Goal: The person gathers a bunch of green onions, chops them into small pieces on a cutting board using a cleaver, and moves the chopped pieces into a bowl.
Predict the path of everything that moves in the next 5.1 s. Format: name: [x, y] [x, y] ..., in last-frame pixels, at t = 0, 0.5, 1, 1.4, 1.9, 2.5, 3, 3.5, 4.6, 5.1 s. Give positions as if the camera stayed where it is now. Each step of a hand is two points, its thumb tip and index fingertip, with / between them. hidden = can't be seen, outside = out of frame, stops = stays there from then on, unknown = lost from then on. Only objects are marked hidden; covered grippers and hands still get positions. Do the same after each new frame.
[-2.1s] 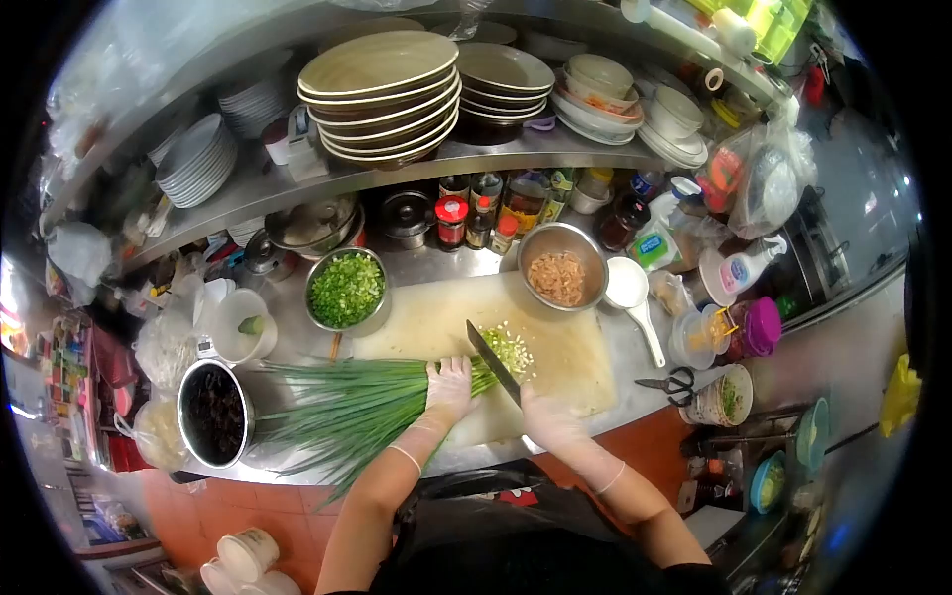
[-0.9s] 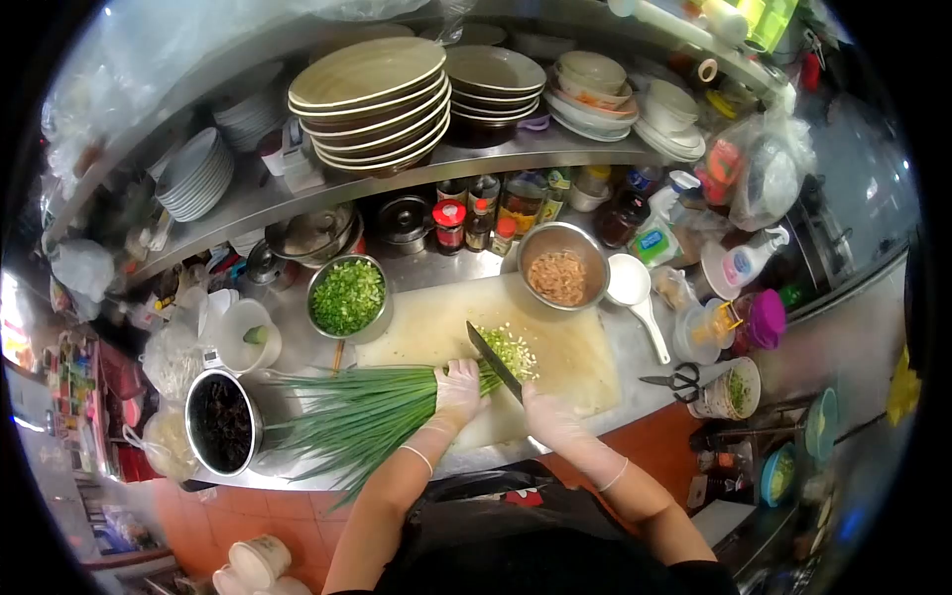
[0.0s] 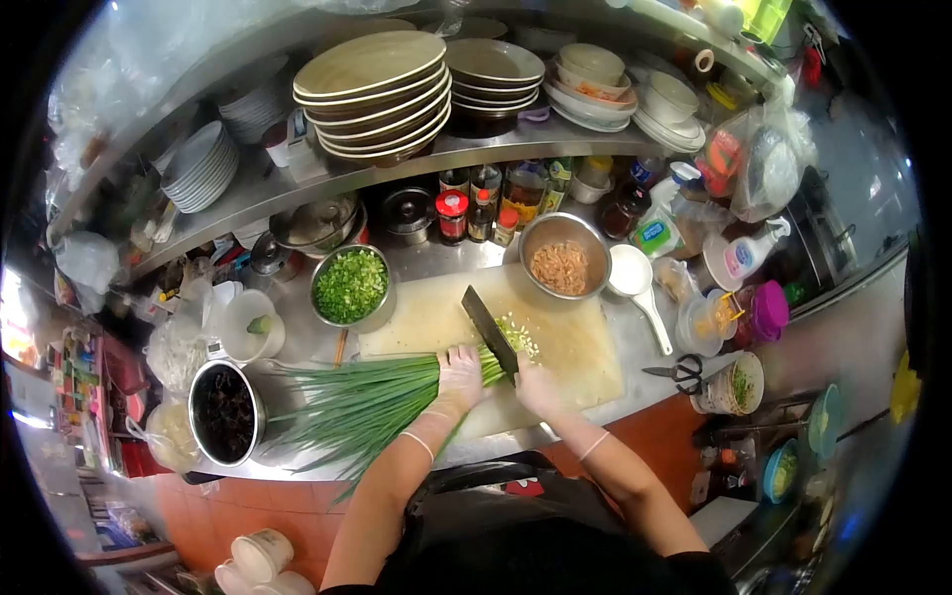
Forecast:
dark-bladed cleaver: [491, 330] [491, 344] [490, 349] [495, 347] [485, 334] [476, 336] [482, 352] [484, 345] [476, 345] [490, 358]

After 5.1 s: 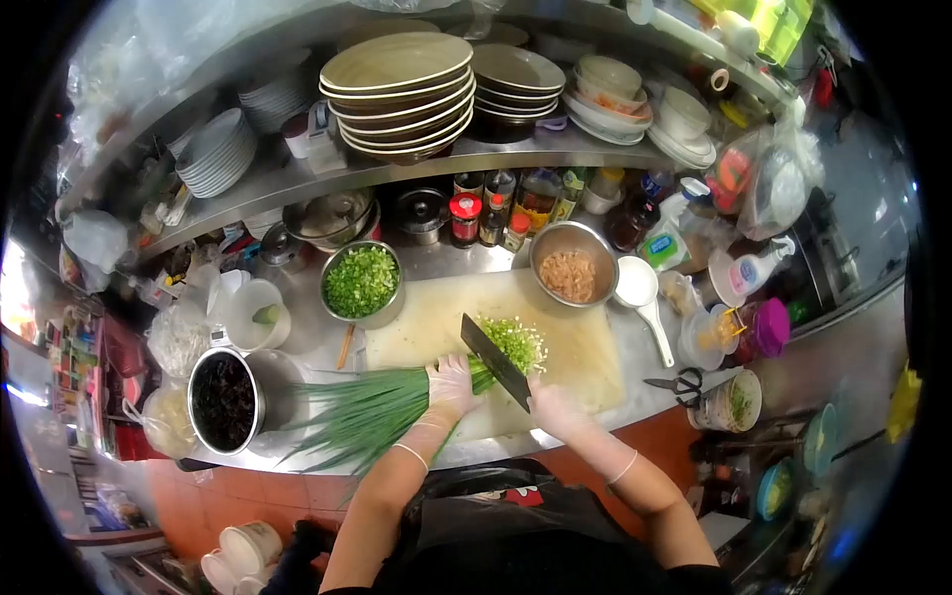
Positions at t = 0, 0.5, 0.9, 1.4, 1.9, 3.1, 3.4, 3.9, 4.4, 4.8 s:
dark-bladed cleaver: [497, 360] [486, 339] [504, 356] [502, 343] [504, 356] [512, 350] [505, 350] [507, 343] [516, 359] [493, 343]
left hand: [482, 399]/[458, 357] [483, 399]/[465, 359] [491, 394]/[470, 357] [492, 394]/[474, 347] [489, 399]/[468, 356] [497, 393]/[477, 356] stops
right hand: [533, 397]/[535, 385] [518, 379]/[521, 369] [540, 395]/[540, 383] [529, 384]/[534, 371] [542, 396]/[542, 386] [544, 394]/[549, 380] [536, 391]/[540, 380] [537, 383]/[542, 368] [553, 397]/[557, 385] [528, 388]/[530, 378]

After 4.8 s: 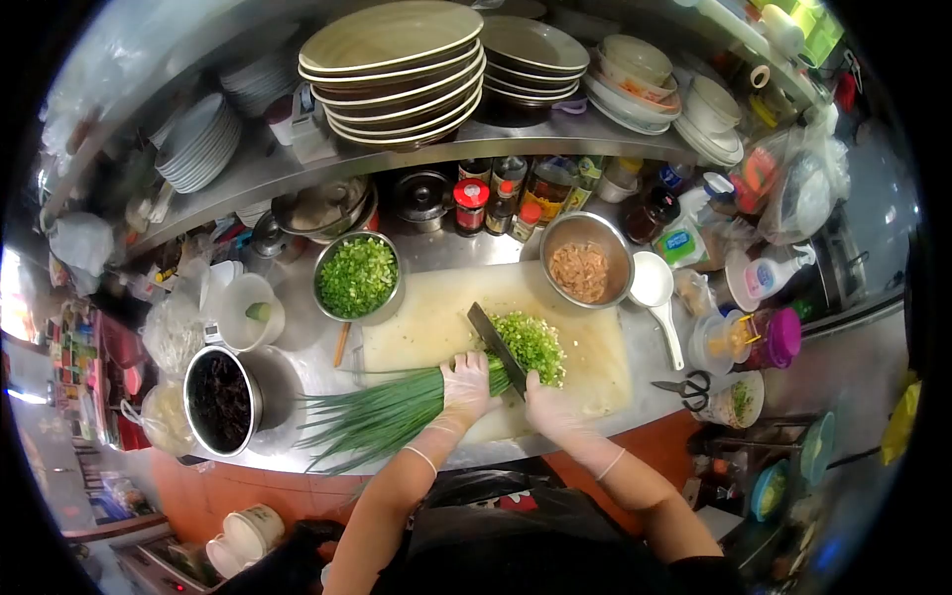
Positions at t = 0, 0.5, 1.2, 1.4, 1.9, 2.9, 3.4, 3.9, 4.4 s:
dark-bladed cleaver: [498, 347] [520, 364] [502, 346] [518, 363] [487, 337] [481, 331] [516, 366] [491, 335] [503, 346]
right hand: [534, 396]/[536, 385] [554, 408]/[562, 394] [534, 386]/[539, 377] [551, 408]/[558, 396] [519, 389]/[527, 379] [516, 384]/[520, 373] [556, 410]/[555, 398] [525, 392]/[525, 377] [529, 387]/[535, 374]

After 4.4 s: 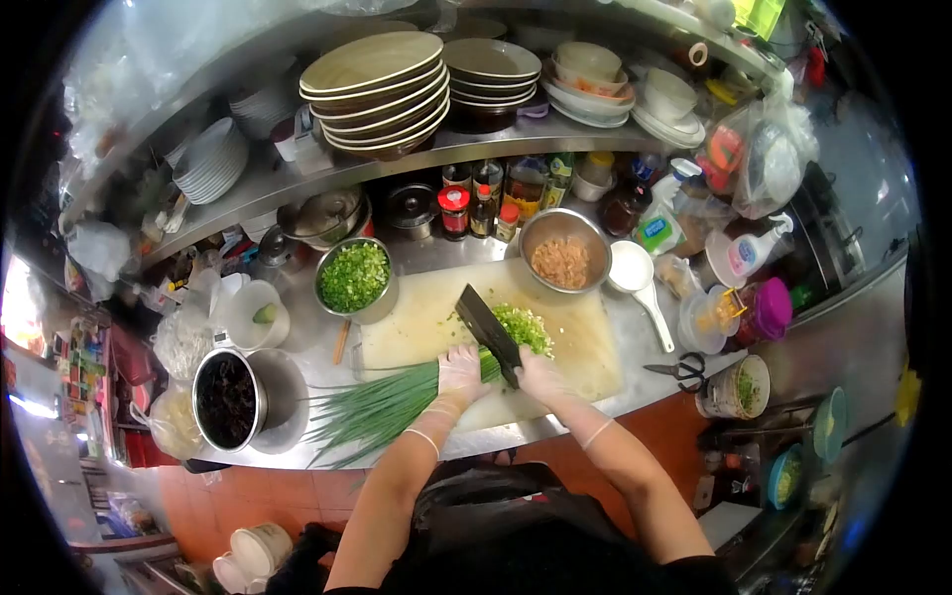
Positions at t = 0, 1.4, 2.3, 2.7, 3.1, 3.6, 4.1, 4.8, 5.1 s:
right hand: [516, 369]/[522, 357] [532, 384]/[536, 374] [519, 378]/[520, 366] [526, 378]/[532, 364] [512, 377]/[514, 365] [531, 387]/[534, 372] [515, 368]/[520, 356] [510, 367]/[517, 354] [525, 387]/[528, 374]

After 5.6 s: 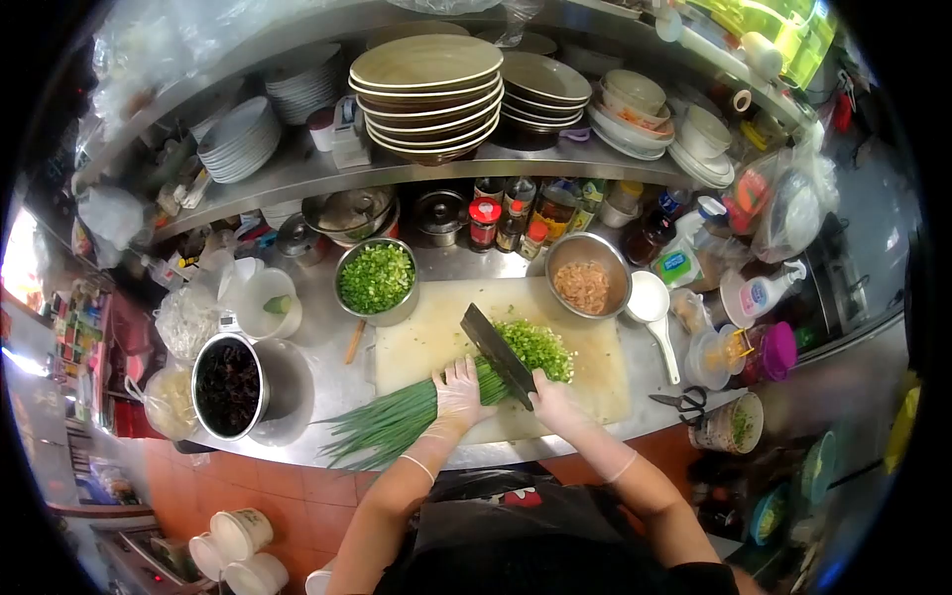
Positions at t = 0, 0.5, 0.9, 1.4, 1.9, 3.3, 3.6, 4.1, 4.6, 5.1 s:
dark-bladed cleaver: [498, 353] [476, 339] [502, 367] [487, 341] [486, 359] [467, 336] [491, 353] [474, 342] [493, 367] [480, 351]
right hand: [532, 395]/[537, 381] [514, 386]/[517, 374] [537, 406]/[541, 394] [516, 382]/[522, 369] [523, 403]/[525, 391] [503, 388]/[506, 375] [522, 397]/[530, 383] [507, 390]/[512, 378] [530, 403]/[532, 390] [514, 391]/[520, 379]

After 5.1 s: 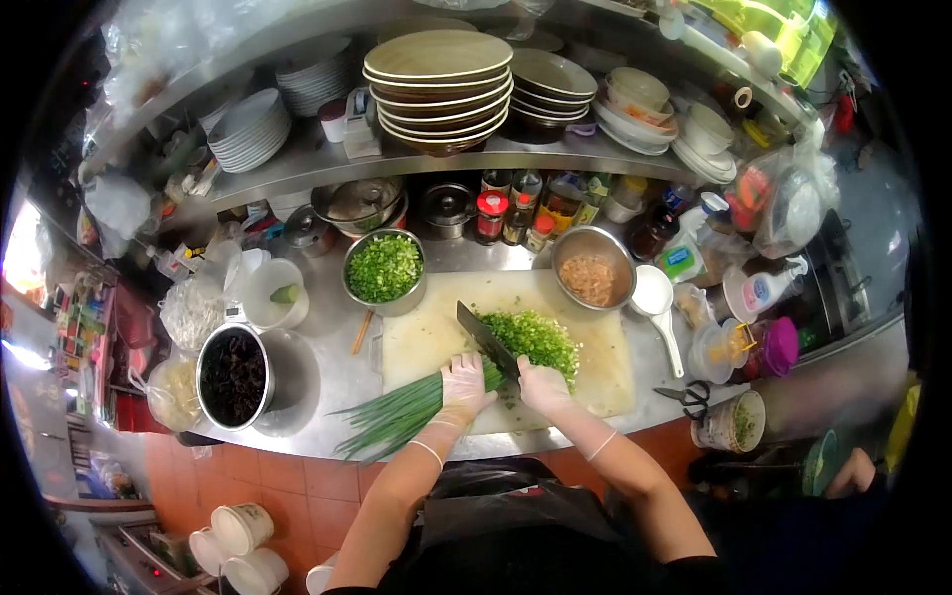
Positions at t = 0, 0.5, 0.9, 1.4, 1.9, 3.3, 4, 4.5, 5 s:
dark-bladed cleaver: [488, 341] [489, 332] [500, 356] [492, 338] [479, 335] [482, 343] [481, 342] [497, 352] [486, 332]
right hand: [521, 380]/[527, 368] [518, 368]/[525, 357] [535, 393]/[541, 381] [526, 374]/[532, 362] [519, 380]/[520, 367] [517, 383]/[522, 372] [523, 386]/[522, 372] [533, 387]/[539, 375] [519, 372]/[526, 359]

